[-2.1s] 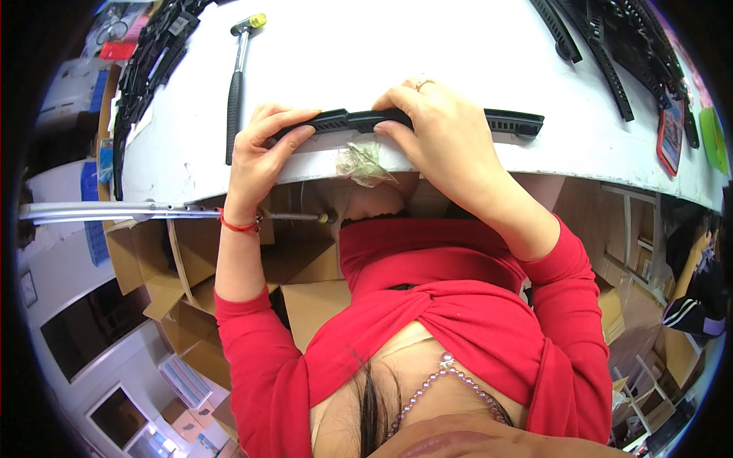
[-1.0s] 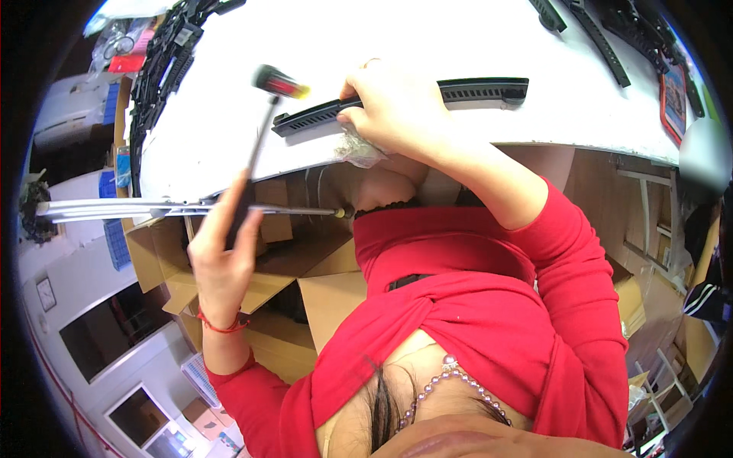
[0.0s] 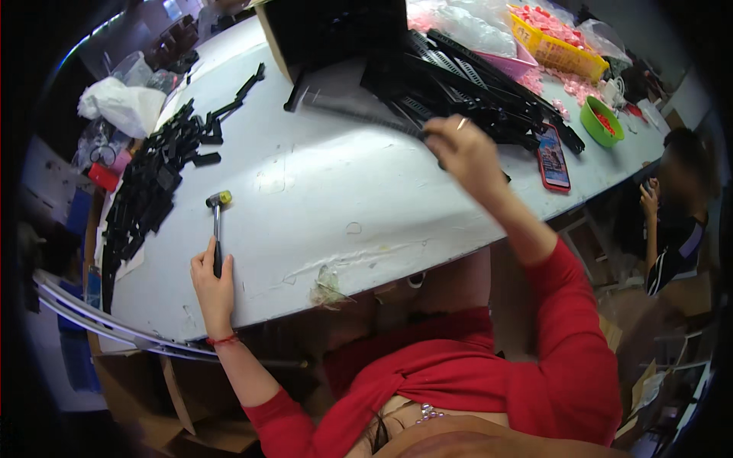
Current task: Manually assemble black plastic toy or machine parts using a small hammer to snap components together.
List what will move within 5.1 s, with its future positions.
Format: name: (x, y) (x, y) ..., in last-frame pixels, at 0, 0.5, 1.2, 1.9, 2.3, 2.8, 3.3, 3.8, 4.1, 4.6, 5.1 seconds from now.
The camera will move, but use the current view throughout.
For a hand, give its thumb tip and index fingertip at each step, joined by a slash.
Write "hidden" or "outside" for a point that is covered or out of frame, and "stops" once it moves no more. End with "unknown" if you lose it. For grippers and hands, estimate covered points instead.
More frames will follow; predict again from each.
long black slotted plastic rail: (395, 126) (434, 51) hidden hidden hidden hidden hidden hidden hidden hidden hidden
long black slotted plastic rail: (295, 90) (295, 90) (305, 98) (369, 210) (372, 216) stops
short black slotted plastic piece: (207, 159) (207, 159) (207, 159) (210, 155) (225, 148) (287, 256) (317, 255) (291, 253) (296, 257) (293, 246) (292, 247)
left hand: (227, 258)/(213, 238) (227, 256)/(214, 236) (233, 261)/(219, 241) (210, 172)/(212, 160) (227, 162)/(231, 149) (278, 280)/(283, 249) (300, 265)/(322, 244) (281, 260)/(287, 246) (291, 264)/(292, 247) (294, 252)/(297, 233) (298, 254)/(304, 231)
right hand: (431, 140)/(431, 128) (420, 53)/(420, 45) (307, 106)/(310, 89) (379, 218)/(357, 198) (347, 243)/(338, 231) (340, 241)/(335, 229) (340, 238)/(337, 225) (342, 235)/(336, 223) (341, 235)/(335, 224) (334, 238)/(330, 227) (323, 239)/(321, 228)

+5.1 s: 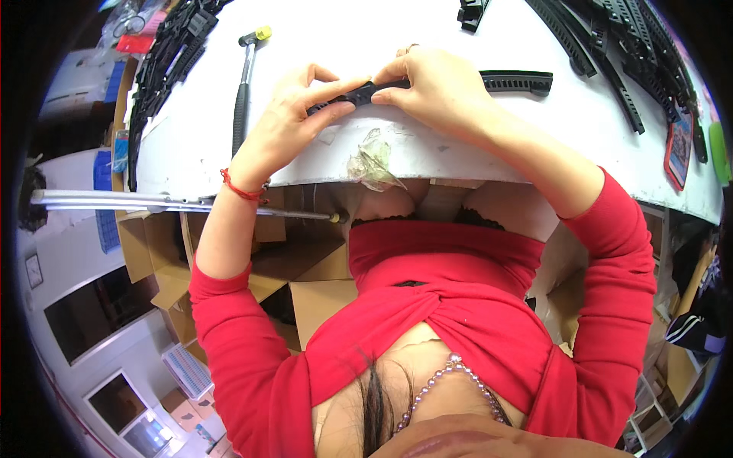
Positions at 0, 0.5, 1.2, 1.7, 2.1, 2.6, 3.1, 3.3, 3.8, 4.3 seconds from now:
small hammer with yellow tip: (243, 89) (243, 115) (218, 84) (226, 95) stops
long black slotted plastic rail: (449, 82) (450, 81) (443, 82) (424, 43) (338, 19) (343, 27) (356, 15) (347, 22) (357, 22) hidden
short black slotted plastic piece: (332, 101) (341, 101) (340, 104) outside outside outside hidden hidden hidden hidden
long black slotted plastic rail: outside outside outside outside outside (348, 13) (376, 18) (355, 28) (368, 29) hidden
long black slotted plastic rail: outside outside outside outside outside outside outside (346, 5) (363, 4) hidden
long black slotted plastic rail: (561, 32) (561, 32) (561, 32) (561, 32) (561, 32) (561, 32) (561, 32) (561, 32) (481, 2) (360, 23)
left hand: (341, 109)/(355, 82) (249, 149)/(237, 112) (231, 113)/(221, 83) (305, 92)/(305, 66) outside outside outside outside outside outside
right hand: (379, 97)/(380, 82) (378, 96)/(380, 81) (376, 104)/(374, 80) (439, 56)/(430, 46) outside (358, 16)/outside (370, 19)/outside outside outside outside

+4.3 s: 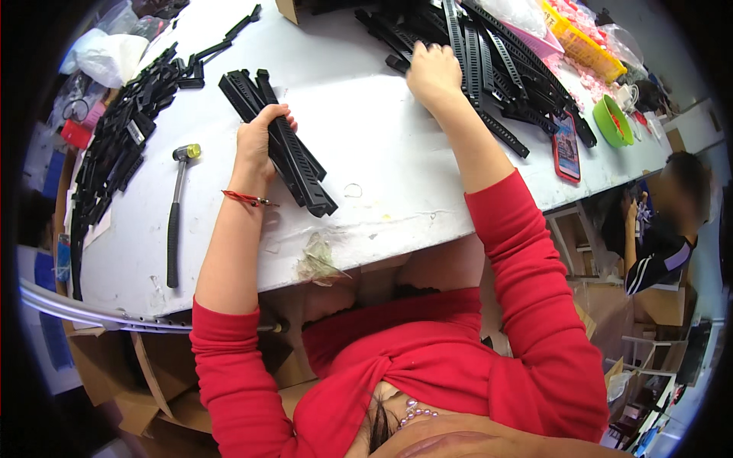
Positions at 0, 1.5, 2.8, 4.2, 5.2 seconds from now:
long black slotted plastic rail: (473, 63) (293, 135) (268, 151) (253, 147) hidden
left hand: (282, 105)/(285, 111) (266, 99)/(273, 103) (260, 103)/(260, 116) (264, 132)/(238, 95) (276, 118)/(225, 99)
right hand: (403, 67)/(412, 52) (455, 64)/(472, 47) (302, 133)/(327, 92) (302, 146)/(303, 104) (299, 124)/(300, 109)

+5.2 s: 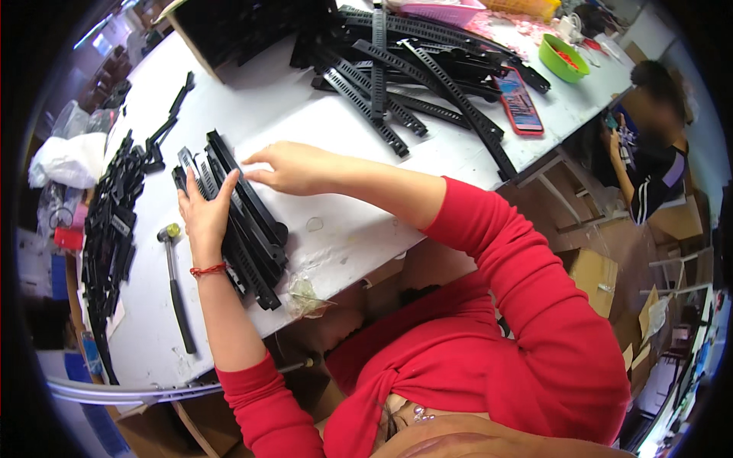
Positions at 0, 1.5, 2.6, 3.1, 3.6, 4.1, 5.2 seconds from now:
long black slotted plastic rail: (467, 105) (256, 150) (244, 202) stops
long black slotted plastic rail: (379, 63) (379, 63) (379, 63) (381, 61) (365, 44) (366, 49) (243, 121)
left hand: (235, 173)/(187, 169) (192, 167)/(179, 175) (227, 164)/(185, 165) (232, 168)/(197, 164) (233, 168)/(198, 166) unknown
right hand: (252, 175)/(252, 159) (236, 141)/(236, 144) (246, 195)/(233, 171) (358, 64)/(376, 47) (380, 70)/(386, 42) (375, 63)/(384, 45) (285, 150)/(294, 126)

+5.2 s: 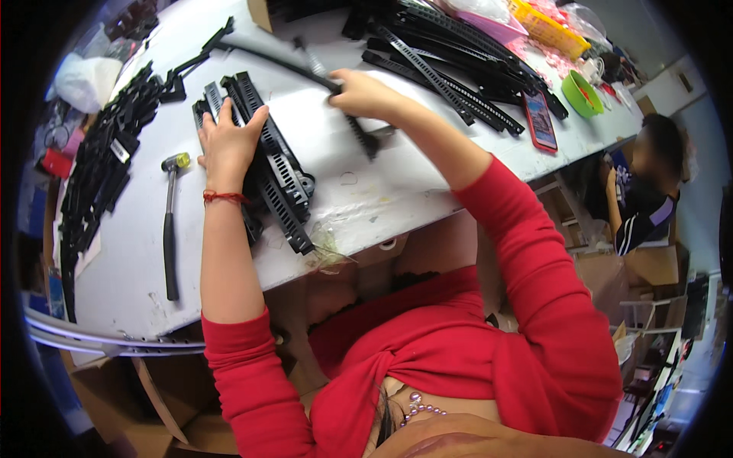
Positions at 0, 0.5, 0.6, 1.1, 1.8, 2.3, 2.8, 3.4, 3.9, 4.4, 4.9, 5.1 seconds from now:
long black slotted plastic rail: (292, 69) (285, 132) (289, 125) (286, 112) (287, 115) (282, 115) (279, 111) (283, 110) (282, 112) (307, 106) stops
left hand: (263, 110)/(223, 101) (276, 117)/(272, 96) (271, 109)/(270, 89) (211, 146)/(190, 141) (204, 158)/(184, 150) (195, 156)/(181, 147) (235, 149)/(225, 130) (248, 140)/(215, 131) (246, 134)/(227, 104) (242, 135)/(252, 122) (260, 134)/(265, 126) (274, 135)/(289, 121)
right hand: (324, 108)/(333, 90) (276, 143)/(282, 114) (281, 139)/(287, 112) (276, 145)/(289, 107) (293, 152)/(290, 108) (298, 154)/(291, 112) (300, 148)/(296, 111) (298, 151)/(294, 112) (293, 157)/(281, 120) (311, 145)/(307, 124) (311, 137)/(302, 110) (316, 133)/(305, 101)

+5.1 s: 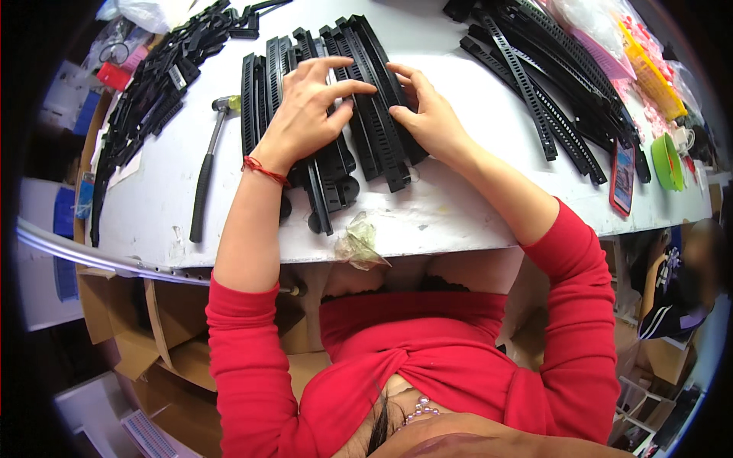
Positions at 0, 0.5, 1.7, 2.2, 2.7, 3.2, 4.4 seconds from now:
long black slotted plastic rail: hidden hidden (552, 111) (552, 111) (546, 119) (545, 121) (443, 153)
long black slotted plastic rail: hidden hidden (526, 63) (531, 77) (524, 78) (524, 82) (438, 99)
left hand: (344, 99)/(364, 88) (340, 90)/(360, 58) (360, 100)/(361, 83) (357, 101)/(360, 81) stops
right hand: (392, 108)/(388, 71) (375, 97)/(380, 60) (491, 77)/(509, 59) (531, 94)/(558, 82) (520, 103)/(531, 80) (515, 107)/(542, 93) (531, 87)/(563, 81)

